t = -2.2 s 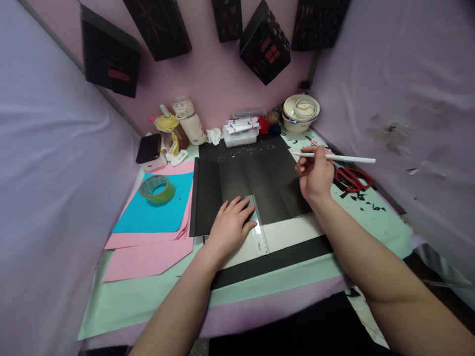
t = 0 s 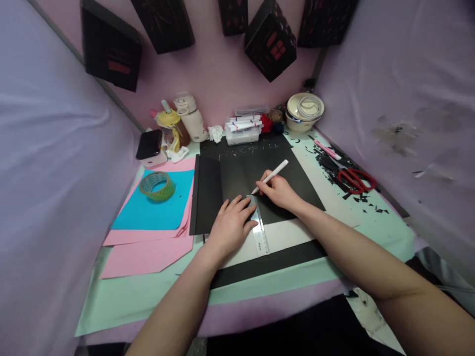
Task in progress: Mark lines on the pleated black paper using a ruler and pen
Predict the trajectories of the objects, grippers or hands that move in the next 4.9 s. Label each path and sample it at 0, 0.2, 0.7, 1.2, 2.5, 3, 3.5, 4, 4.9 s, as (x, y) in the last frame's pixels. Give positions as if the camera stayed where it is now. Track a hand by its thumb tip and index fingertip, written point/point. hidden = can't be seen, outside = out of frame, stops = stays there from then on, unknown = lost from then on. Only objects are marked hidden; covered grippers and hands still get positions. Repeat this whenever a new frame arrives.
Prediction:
white pen: (270, 177) (269, 176) (279, 178) (271, 186) (268, 193) (268, 193) (268, 193) (268, 194) (272, 185)
clear plastic ruler: (258, 223) (258, 223) (258, 223) (248, 221) (249, 220) (249, 222) (249, 221) (248, 221) (249, 226)
pleated black paper: (252, 191) (252, 191) (252, 191) (261, 187) (286, 182) stops
right hand: (257, 182)/(262, 188) (256, 182)/(262, 187) (265, 173)/(262, 176) (264, 193)/(260, 182) (260, 201)/(255, 190) (260, 201)/(254, 190) (261, 201)/(254, 191) (260, 201)/(254, 190) (258, 184)/(251, 184)

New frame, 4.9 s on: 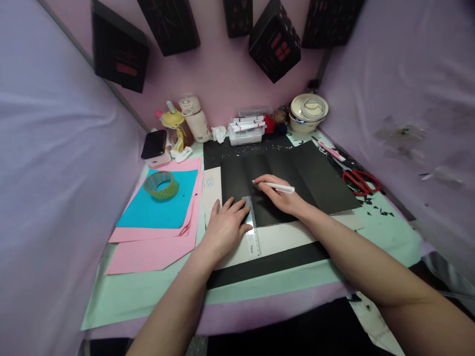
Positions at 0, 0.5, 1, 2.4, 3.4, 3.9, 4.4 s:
white pen: (275, 186) (270, 180) (269, 180) (262, 194) (265, 191) stops
clear plastic ruler: (251, 226) (251, 226) (251, 226) (244, 215) (247, 214) (250, 200) (229, 181)
pleated black paper: (288, 186) (288, 186) (288, 186) (288, 186) (297, 182) (299, 181) (294, 182)
left hand: (250, 223)/(251, 208) (250, 223)/(251, 208) (250, 224)/(250, 208) (246, 213)/(232, 192) (267, 241)/(266, 212) (242, 222)/(254, 209) (213, 210)/(223, 199)
right hand: (260, 185)/(254, 185) (257, 185)/(259, 196) (255, 185)/(260, 198) (255, 196)/(249, 185) (257, 193)/(253, 182) stops

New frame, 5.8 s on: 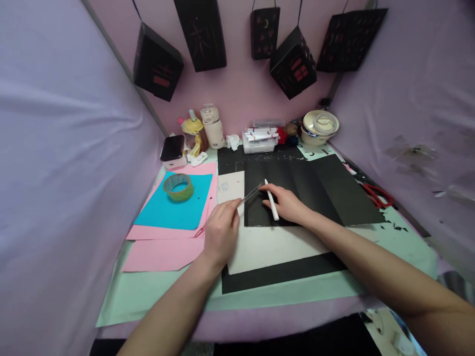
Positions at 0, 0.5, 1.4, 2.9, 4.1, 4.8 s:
clear plastic ruler: (247, 198) (254, 209) (249, 216) (251, 230) (248, 241) (249, 235)
left hand: (234, 211)/(243, 202) (245, 226)/(253, 223) (259, 237)/(254, 217) (249, 246)/(255, 212) (251, 261)/(253, 214) (251, 252)/(251, 211)

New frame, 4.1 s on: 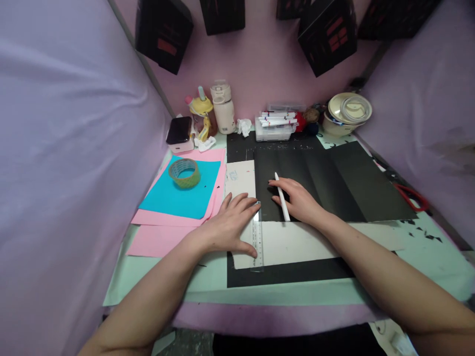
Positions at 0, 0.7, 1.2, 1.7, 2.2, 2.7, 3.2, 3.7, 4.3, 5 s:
white pen: (281, 196) (282, 196) (282, 197) (282, 197) (282, 197) (281, 197) (282, 197) (284, 195) (278, 170) (276, 171)
clear plastic ruler: (257, 235) (258, 229) (257, 224) (256, 220) stops
left hand: (260, 257)/(264, 207) (261, 248)/(262, 203) (260, 244)/(262, 202) (258, 238)/(263, 205) unknown
right hand: (275, 196)/(269, 185) (275, 197)/(268, 185) (275, 197)/(268, 186) (275, 197)/(268, 185) (275, 197)/(268, 185) (275, 197)/(268, 185) (275, 197)/(268, 186) (275, 193)/(269, 183) (263, 178)/(264, 181) (263, 180)/(264, 184)

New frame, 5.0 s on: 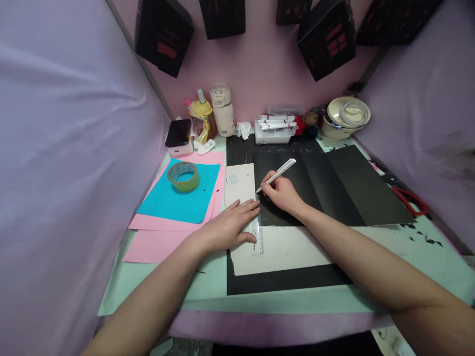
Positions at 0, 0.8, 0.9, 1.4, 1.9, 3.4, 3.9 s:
white pen: (276, 175) (291, 168) (290, 169) (274, 190) (268, 195) (349, 261) (330, 190)
clear plastic ruler: (257, 223) (249, 222) (249, 222) (242, 226) (237, 213) (209, 221) (198, 215)
pleated black paper: (325, 187) (325, 187) (325, 187) (327, 187) (328, 197) (274, 220) (261, 179)
left hand: (259, 242)/(263, 212) (256, 230)/(256, 208) (256, 229)/(254, 197) (246, 212)/(242, 187) (231, 190)/(224, 176) (206, 182)/(201, 176) (186, 178)/(174, 170)
right hand: (263, 184)/(265, 188) (271, 172)/(273, 177) (271, 172)/(272, 176) (261, 188)/(257, 182) (262, 204)/(257, 182) (345, 243)/(334, 244) (318, 181)/(318, 178)

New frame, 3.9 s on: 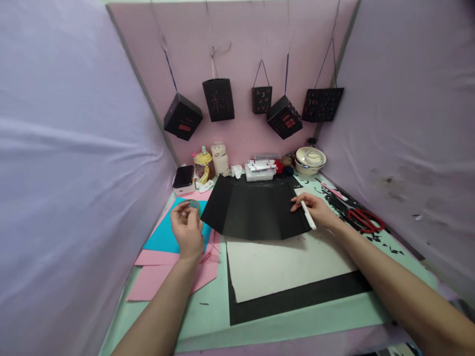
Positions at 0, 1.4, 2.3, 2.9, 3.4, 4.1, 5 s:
white pen: (307, 214) (296, 205) (295, 207) (297, 209) stops
clear plastic ruler: (206, 240) (310, 248) (306, 253) stops
left hand: (198, 210)/(189, 205) (299, 228)/(299, 215) (300, 233)/(301, 223) (300, 236)/(308, 234) (296, 242)/(304, 236) (302, 244)/(306, 239) (303, 245)/(305, 239)

